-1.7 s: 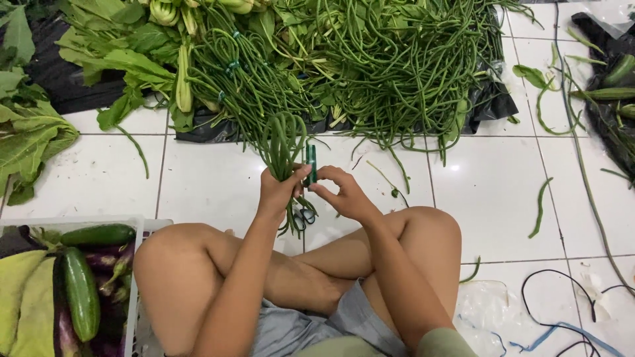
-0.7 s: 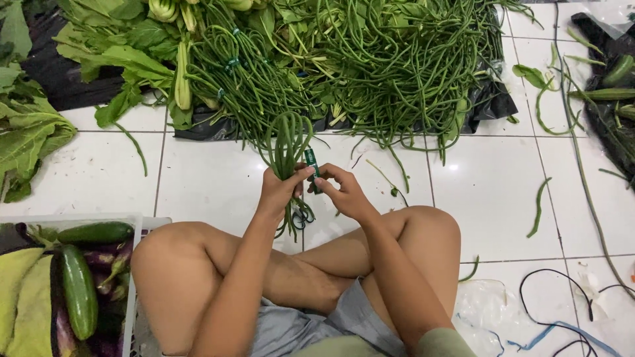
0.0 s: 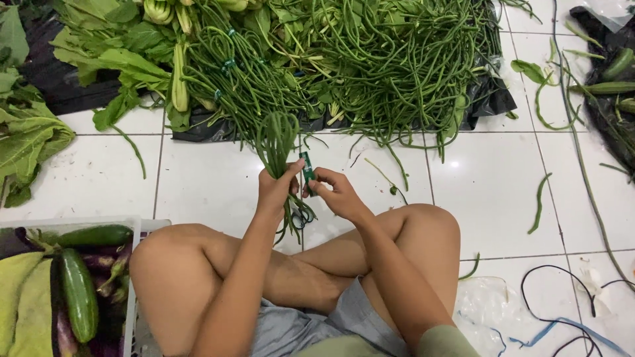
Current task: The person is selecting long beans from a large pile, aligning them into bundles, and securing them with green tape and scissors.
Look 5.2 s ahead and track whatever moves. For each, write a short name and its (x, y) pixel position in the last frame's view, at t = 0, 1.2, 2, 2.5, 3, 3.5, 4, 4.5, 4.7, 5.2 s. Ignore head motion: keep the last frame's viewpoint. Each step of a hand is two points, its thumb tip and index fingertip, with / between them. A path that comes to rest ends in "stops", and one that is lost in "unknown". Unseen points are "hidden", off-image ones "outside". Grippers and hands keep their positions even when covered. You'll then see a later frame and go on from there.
folded bundle of long beans: (280, 171) (280, 172) (287, 173) stops
left hand: (301, 160)/(299, 170) (305, 163)/(297, 175) (309, 167)/(304, 177) (311, 167)/(303, 179) (312, 168)/(305, 179) (313, 167)/(308, 182) (312, 167)/(306, 175) stops
right hand: (305, 183)/(312, 194) (307, 180)/(302, 190) (312, 181)/(305, 187) (315, 181)/(307, 188) (314, 179)/(306, 186) (315, 182)/(305, 186) (317, 179)/(304, 180) (315, 177)/(307, 184) (316, 176)/(307, 185) (315, 177)/(306, 177)

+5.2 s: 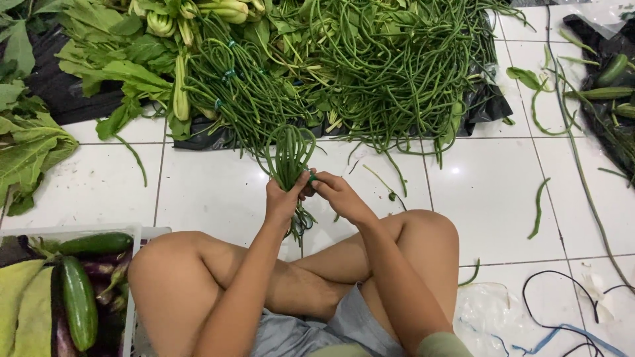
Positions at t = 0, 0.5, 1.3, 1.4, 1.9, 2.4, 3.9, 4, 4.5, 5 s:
green tape roll: (308, 178) (302, 175) (300, 174) (299, 174) (295, 173) stops
left hand: (310, 170)/(307, 179) (315, 172)/(308, 178) (307, 175)/(300, 176) (310, 174)/(301, 173) (314, 182)/(301, 177) (314, 183)/(300, 176) (302, 175)/(292, 172) (302, 174)/(294, 173) (305, 181)/(294, 174) (305, 181)/(294, 174)
right hand: (314, 183)/(305, 183) (310, 181)/(304, 185) (312, 185)/(311, 175) (315, 186)/(317, 177) (319, 187)/(319, 187) (311, 183)/(320, 187) (321, 172)/(317, 174) (314, 176)/(314, 174) (315, 183)/(314, 180) (315, 184)/(315, 183)

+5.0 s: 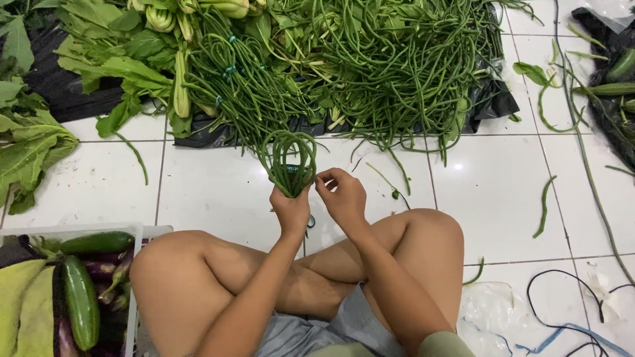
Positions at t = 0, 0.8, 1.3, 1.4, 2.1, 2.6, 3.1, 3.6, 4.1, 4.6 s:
folded bundle of long beans: (292, 186) (292, 186) (288, 184) (288, 184) (275, 190) (277, 189) (279, 181) (293, 181) (300, 184) (301, 183)
green tape roll: (294, 171) (294, 171) (299, 172) (299, 172) (288, 162) (302, 167) (314, 179) (308, 190) (313, 197) (313, 199)
left hand: (308, 180)/(297, 172) (308, 181)/(299, 173) (308, 172)/(300, 168) (308, 173)/(301, 169) (267, 156)/(278, 155) (281, 164)/(285, 178) (290, 181)/(283, 181) (296, 195)/(289, 180) (304, 194)/(300, 178) (301, 194)/(298, 176)
right hand: (318, 183)/(318, 182) (320, 184)/(322, 185) (322, 171)/(315, 179) (316, 179)/(315, 180) (343, 160)/(340, 165) (340, 160)/(339, 162) (327, 171)/(328, 174) (304, 179)/(305, 181) (307, 174)/(308, 176) (307, 172)/(305, 174)

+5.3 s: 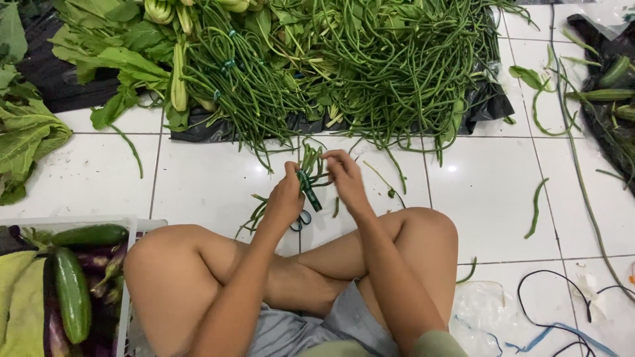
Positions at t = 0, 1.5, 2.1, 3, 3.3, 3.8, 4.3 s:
folded bundle of long beans: (301, 180) (307, 198) (304, 205) (302, 199) (300, 200) (286, 176) (280, 174)
green tape roll: (313, 196) (314, 179) (316, 173) (310, 170) (314, 177) (310, 175) (300, 175)
left hand: (296, 193)/(297, 174) (312, 198)/(318, 200) (321, 208)/(310, 200) (308, 200)/(303, 202) (304, 199)/(303, 204) (299, 178)/(293, 181) (272, 151)/(278, 170)
right hand: (331, 160)/(322, 158) (311, 200)/(299, 180) (323, 159)/(316, 164) (316, 156)/(309, 167) (312, 156)/(309, 173) (316, 167)/(308, 178) (306, 175)/(305, 189)

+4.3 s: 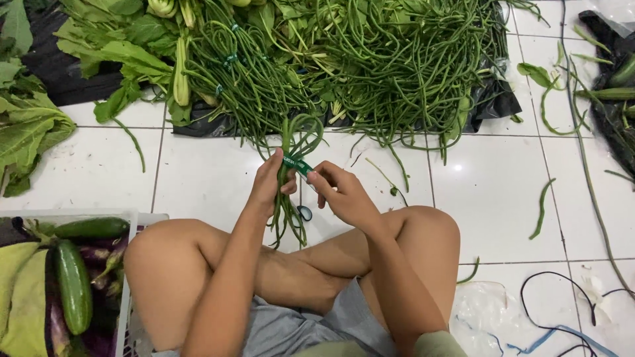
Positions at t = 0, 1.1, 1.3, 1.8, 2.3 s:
right hand: (313, 172)/(311, 186) (315, 176)/(310, 170) (321, 167)/(314, 168) (321, 182)/(321, 181) (306, 212)/(308, 213)

